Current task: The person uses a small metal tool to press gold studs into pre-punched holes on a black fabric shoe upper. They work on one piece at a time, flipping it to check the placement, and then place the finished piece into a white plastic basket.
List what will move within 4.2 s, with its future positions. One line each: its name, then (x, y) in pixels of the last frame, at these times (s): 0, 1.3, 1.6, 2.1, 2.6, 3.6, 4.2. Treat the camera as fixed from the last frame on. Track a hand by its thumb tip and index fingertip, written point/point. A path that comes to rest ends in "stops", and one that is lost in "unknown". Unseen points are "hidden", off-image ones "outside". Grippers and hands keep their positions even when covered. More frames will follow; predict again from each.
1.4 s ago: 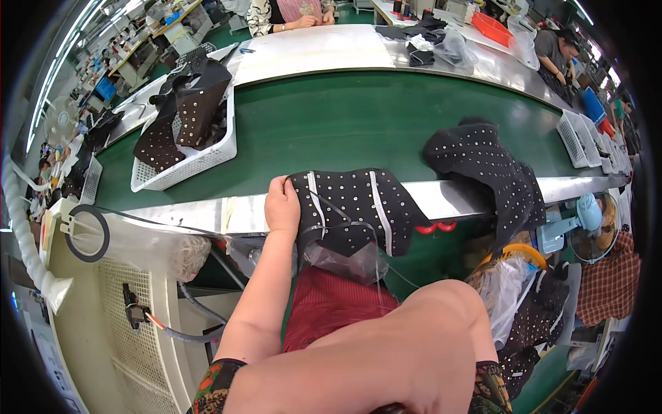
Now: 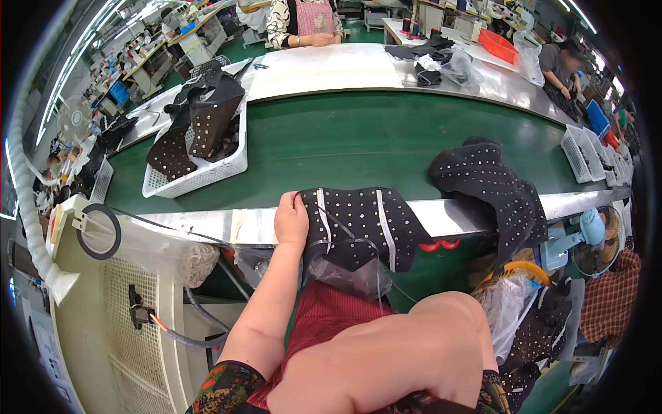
small dark metal thread snips: hidden (517, 378) (537, 368) (542, 367) (548, 370) (543, 367) (557, 372)

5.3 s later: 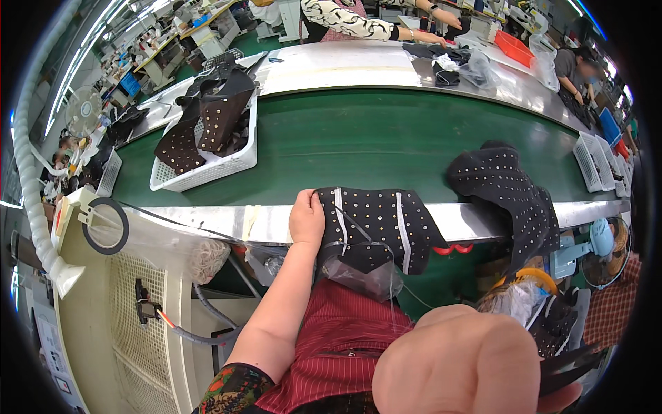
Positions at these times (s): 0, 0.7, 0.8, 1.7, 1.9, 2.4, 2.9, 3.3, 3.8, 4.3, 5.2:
black studded shoe upper with gray seam strips: hidden (374, 226) (375, 228) (374, 228) (374, 228) (371, 227) (376, 247) (383, 248) (390, 241) (389, 245) (388, 217)
small dark metal thread snips: (567, 371) (557, 395) (554, 400) hidden hidden (444, 228) (386, 238) (385, 261) (388, 264) (394, 291) (414, 299)
long narrow black tape strip: hidden (352, 223) (354, 225) (354, 224) (354, 224) (361, 228) (355, 235) (363, 250) (372, 251) (371, 259) (383, 265)

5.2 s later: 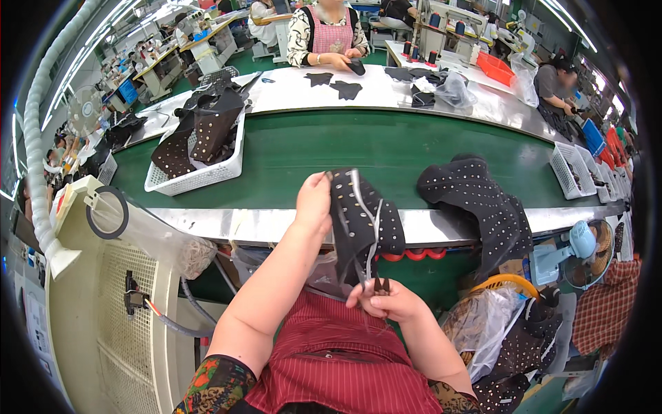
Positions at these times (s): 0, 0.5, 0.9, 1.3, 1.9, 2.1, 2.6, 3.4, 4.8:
black studded shoe upper with gray seam strips: (360, 219) (336, 220) (327, 233) (327, 233) (327, 233) (327, 233) (333, 236) (329, 237) (333, 280)
small dark metal thread snips: (382, 289) (343, 261) (354, 244) (367, 253) (404, 245) (409, 243) (409, 247) hidden hidden
long narrow black tape strip: (354, 259) (318, 243) (321, 262) (300, 271) (354, 226) (357, 228) (357, 228) (375, 267) (336, 261)
left hand: (329, 172)/(336, 172) (288, 183)/(291, 184) (284, 195)/(272, 173) (238, 269)/(232, 273) (376, 329)/(377, 328) (352, 324)/(354, 315) (288, 203)/(282, 192) (286, 195)/(285, 195) (324, 272)/(327, 262)
right hand: (372, 302)/(355, 296) (327, 263)/(323, 269) (343, 242)/(339, 246) (359, 240)/(358, 242) (389, 247)/(388, 249) (394, 245)/(393, 248) (397, 247)/(393, 249) (436, 334)/(437, 332) (334, 279)/(346, 269)

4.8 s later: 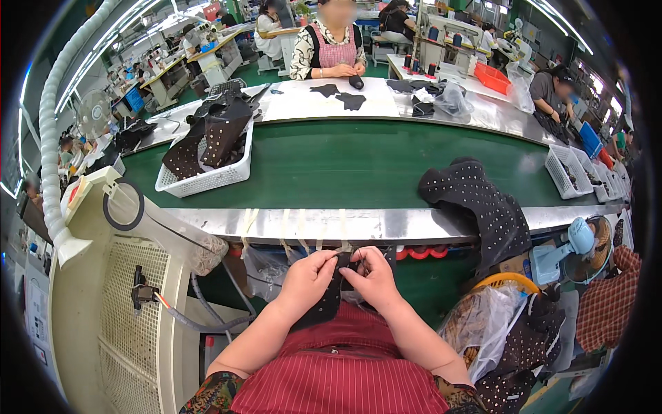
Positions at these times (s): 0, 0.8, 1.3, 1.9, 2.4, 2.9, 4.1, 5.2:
black studded shoe upper with gray seam strips: (341, 274) (340, 278) (339, 276) (341, 271) (341, 270) (338, 272) (334, 286) (334, 299)
small dark metal thread snips: hidden (369, 265) (367, 272) (374, 287) (375, 285) (376, 287) (371, 262) (362, 265)
long narrow black tape strip: (344, 254) (342, 258) (343, 263) (341, 268) stops
left hand: (334, 262)/(337, 253) (327, 260)/(329, 255) (323, 256)/(324, 251) (315, 252)/(317, 248) (316, 251)/(320, 244) (314, 251)/(316, 247) (326, 262)/(329, 258) (331, 267)/(333, 258)
right hand: (343, 271)/(354, 262) (348, 272)/(353, 266) (349, 281)/(356, 278) (358, 301)/(361, 292) (360, 295)/(358, 284) (361, 298)/(358, 289) (349, 275)/(350, 258) (342, 274)/(346, 272)

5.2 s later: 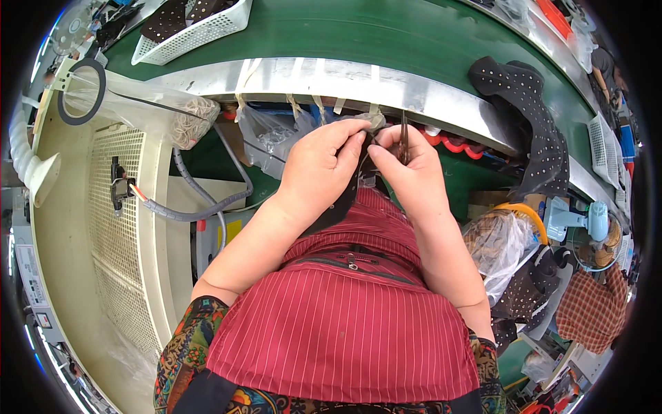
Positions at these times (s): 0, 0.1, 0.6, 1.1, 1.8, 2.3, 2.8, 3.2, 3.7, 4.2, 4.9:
black studded shoe upper with gray seam strips: (354, 181) (354, 179) (349, 180) (349, 171) (347, 179) (347, 182) (346, 180) (342, 181) (342, 190) (339, 181) (340, 182)
small dark metal thread snips: (403, 143) (404, 144) (403, 146) (406, 139) (409, 136) (410, 145) (408, 142) (398, 142) (388, 151) (417, 147) (415, 138)
long narrow black tape strip: (370, 138) (372, 136) (368, 135) (358, 156) (364, 136) (366, 133) (364, 131) (358, 133) (357, 142) (370, 137) (365, 133)
left hand: (360, 137)/(364, 126) (356, 136)/(360, 125) (354, 137)/(357, 131) (348, 133)/(353, 123) (350, 136)/(355, 128) (352, 139)/(359, 129) (348, 138)/(355, 128) (342, 137)/(350, 128) (350, 135)/(361, 136) (334, 124)/(350, 120) (327, 127)/(349, 125)
right hand: (373, 150)/(379, 148) (375, 152)/(378, 147) (374, 153)/(378, 143) (385, 146)/(368, 154) (375, 145)/(372, 142) (377, 145)/(380, 150) (377, 142)/(384, 146) (371, 145)/(373, 145) (366, 153)/(370, 153) (384, 153)/(391, 142) (387, 139)/(390, 138)

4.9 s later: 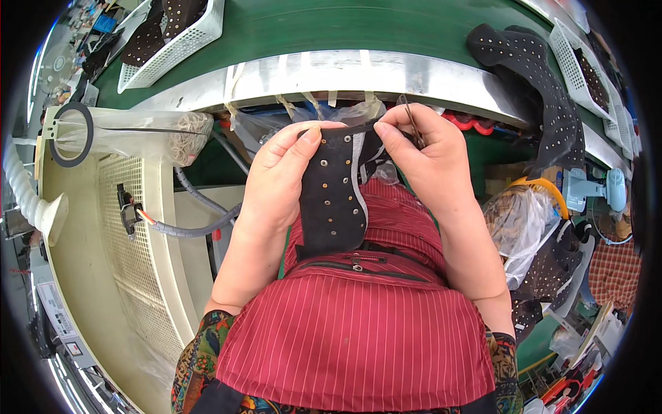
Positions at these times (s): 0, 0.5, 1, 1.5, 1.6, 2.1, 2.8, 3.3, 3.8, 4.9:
black studded shoe upper with gray seam strips: (336, 186) (332, 189) (365, 190) (351, 203) (347, 204) (339, 173) (333, 183) (335, 184) (349, 183) (360, 156)
small dark metal thread snips: (414, 126) (404, 129) (394, 148) (389, 154) (395, 149) (423, 135) (385, 198) (424, 126) (405, 124) (425, 113)
long narrow black tape strip: (357, 128) (348, 135) (358, 147) (353, 158) (355, 154) (357, 139) (334, 158) (352, 146) (355, 142) (354, 107)
left hand: (313, 129)/(338, 123) (303, 131)/(327, 128) (335, 157)/(341, 142) (347, 170)/(350, 156) (346, 165)/(345, 155) (319, 148)/(324, 142) (325, 159)/(336, 135) (320, 170)/(332, 138) (319, 177)/(334, 143) (302, 144)/(320, 102)
right hand: (383, 132)/(386, 129) (371, 135)/(372, 135) (372, 159)/(377, 149) (365, 161)/(373, 159) (366, 159)/(368, 152) (387, 147)/(398, 138) (361, 198)/(355, 180) (388, 135)/(398, 136) (371, 129)/(390, 134) (391, 117)/(408, 100)

